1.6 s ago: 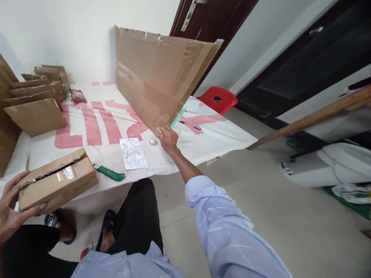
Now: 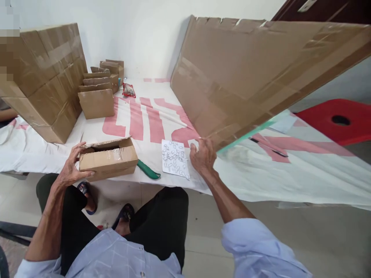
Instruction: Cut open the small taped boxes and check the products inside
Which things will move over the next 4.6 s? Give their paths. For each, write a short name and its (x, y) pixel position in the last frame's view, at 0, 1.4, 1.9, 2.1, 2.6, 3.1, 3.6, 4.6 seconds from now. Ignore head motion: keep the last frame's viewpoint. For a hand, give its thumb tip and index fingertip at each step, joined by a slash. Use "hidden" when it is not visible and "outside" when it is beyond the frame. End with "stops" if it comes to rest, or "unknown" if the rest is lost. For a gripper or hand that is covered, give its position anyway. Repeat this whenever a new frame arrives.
green utility knife: (148, 170) (112, 150) (99, 150) (96, 151) (102, 147) (100, 145) (112, 134) (122, 150)
right hand: (191, 144)/(189, 140) (115, 151)/(110, 151) (100, 151)/(104, 150) (98, 150)/(103, 149) (106, 145)/(116, 152) (103, 142)/(109, 145) (113, 135)/(116, 140) (121, 151)/(118, 153)

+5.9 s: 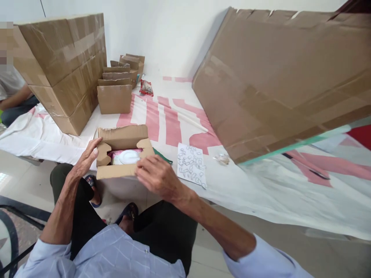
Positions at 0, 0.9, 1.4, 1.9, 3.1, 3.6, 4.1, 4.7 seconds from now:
small taped cardboard box: (123, 154) (127, 159) (127, 159) (132, 160) (126, 175) (126, 175) (126, 175) (129, 151)
pack of wet wipes: (125, 157) (125, 157) (122, 156) (135, 137) (111, 139) (102, 114) (109, 80) (109, 109)
left hand: (99, 152)/(104, 139) (108, 175)/(104, 138) (110, 173)/(105, 138) (116, 159)/(105, 120) (90, 121)/(97, 113) unknown
right hand: (137, 171)/(135, 173) (132, 163)/(128, 154) (127, 163)/(123, 151) (136, 139)/(131, 121) (132, 120)/(127, 123) (135, 94)/(126, 79) (151, 97)/(151, 56) (155, 152)/(153, 147)

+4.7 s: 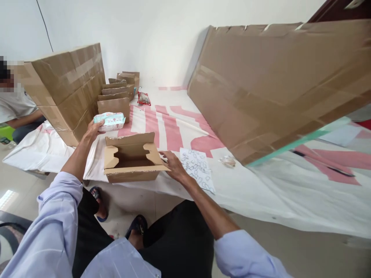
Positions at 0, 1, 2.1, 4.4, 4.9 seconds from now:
small taped cardboard box: (132, 159) (137, 162) (112, 143) hidden (111, 111)
left hand: (106, 116)/(102, 118) (120, 179)/(114, 148) (95, 162)/(102, 154) unknown

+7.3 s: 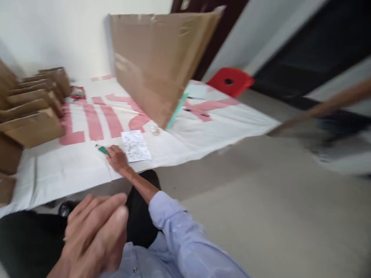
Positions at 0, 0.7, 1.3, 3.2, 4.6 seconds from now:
green utility knife: (103, 150) (108, 158) (108, 158) hidden hidden
small taped cardboard box: (6, 189) (6, 189) outside (71, 181) (71, 182)
left hand: (112, 215)/(117, 202) outside outside (73, 206)/(46, 176) (91, 191)/(63, 159)

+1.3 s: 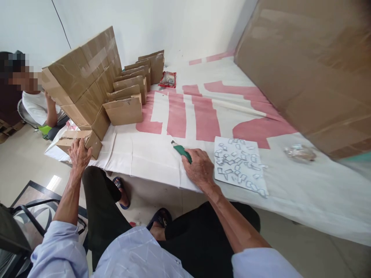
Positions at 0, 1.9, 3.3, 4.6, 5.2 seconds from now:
green utility knife: (182, 152) hidden hidden (200, 152) (200, 152)
small taped cardboard box: (79, 144) (146, 162) (148, 162) (146, 154) (164, 150)
left hand: (91, 148)/(85, 139) (143, 181)/(127, 146) (164, 179)/(149, 138) (126, 171)/(116, 147) (127, 170)/(116, 145)

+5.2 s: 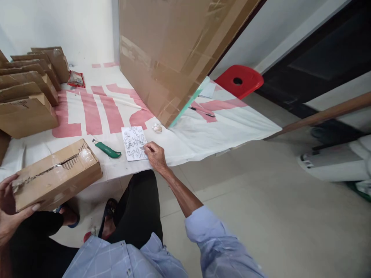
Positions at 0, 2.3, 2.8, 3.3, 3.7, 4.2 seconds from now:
small taped cardboard box: (57, 175) hidden (77, 179) (78, 181) (76, 182) (75, 183)
right hand: (144, 147)/(145, 151) (147, 141)/(147, 148) outside (92, 254)/outside (99, 170)/(91, 177) (83, 180)/(80, 181)

